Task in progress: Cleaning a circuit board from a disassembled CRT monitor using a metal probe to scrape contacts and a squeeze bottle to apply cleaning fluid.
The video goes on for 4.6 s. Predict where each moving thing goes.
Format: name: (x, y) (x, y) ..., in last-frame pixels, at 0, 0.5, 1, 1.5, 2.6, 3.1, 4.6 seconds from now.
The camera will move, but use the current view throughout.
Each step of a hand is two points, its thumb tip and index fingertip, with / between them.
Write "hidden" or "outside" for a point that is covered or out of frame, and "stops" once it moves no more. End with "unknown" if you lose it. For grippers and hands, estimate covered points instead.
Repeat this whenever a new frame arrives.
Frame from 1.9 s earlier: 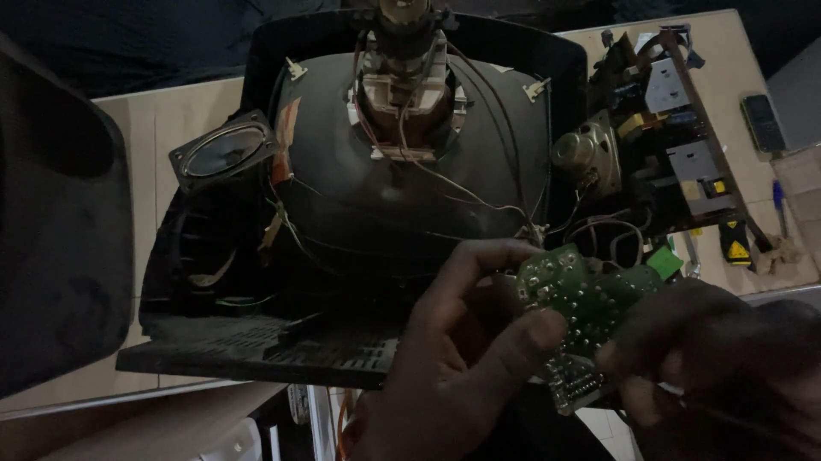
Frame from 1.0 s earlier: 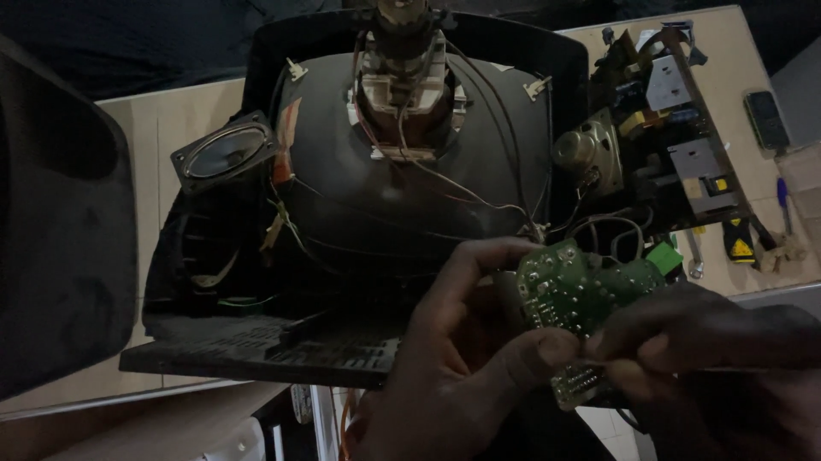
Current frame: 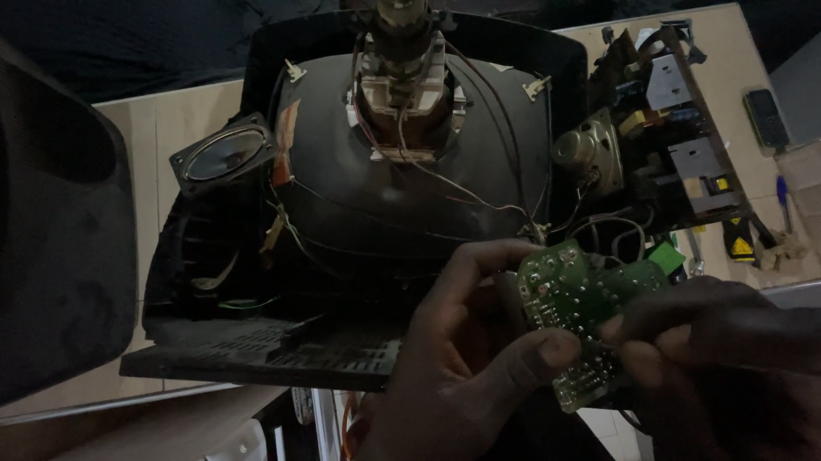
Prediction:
green circuit board: (591, 316) (592, 317) (596, 316) (598, 316) (599, 311) (601, 314) (608, 322)
left hand: (568, 332)/(550, 258) (566, 325)/(549, 254) (569, 338)/(556, 252) (550, 317)/(552, 255) (546, 312)/(553, 247) (549, 310)/(553, 250) (548, 303)/(564, 259)
right hand: (640, 340)/(677, 347) (650, 361)/(683, 358) (654, 401)/(651, 357) (633, 353)/(644, 357) (638, 342)/(662, 355) (635, 348)/(655, 352) (631, 350)/(642, 345)

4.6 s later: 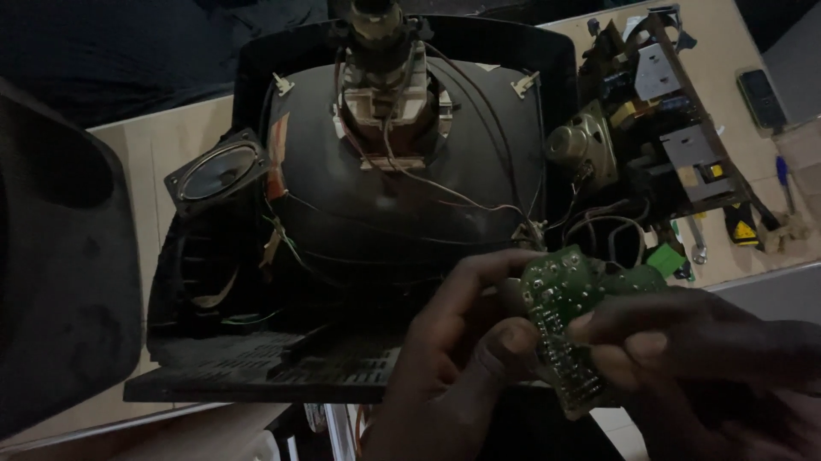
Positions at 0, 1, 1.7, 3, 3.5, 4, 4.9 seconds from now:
green circuit board: (590, 323) (591, 327) (589, 327) (589, 318) (589, 327) (586, 326) (537, 328)
thin metal probe: (673, 365) (687, 361) (698, 352) (720, 356) (752, 376) (782, 386) hidden
left hand: (525, 309)/(547, 260) (544, 323)/(547, 263) (537, 307)/(549, 263) (541, 305)/(547, 259) (545, 315)/(547, 262) (541, 311)/(540, 264) (473, 315)/(478, 268)
right hand: (618, 348)/(628, 343) (696, 372)/(643, 336) (647, 322)/(688, 325) (639, 326)/(690, 327) (590, 324)/(638, 313) (606, 332)/(665, 347) (676, 267)/(679, 269)

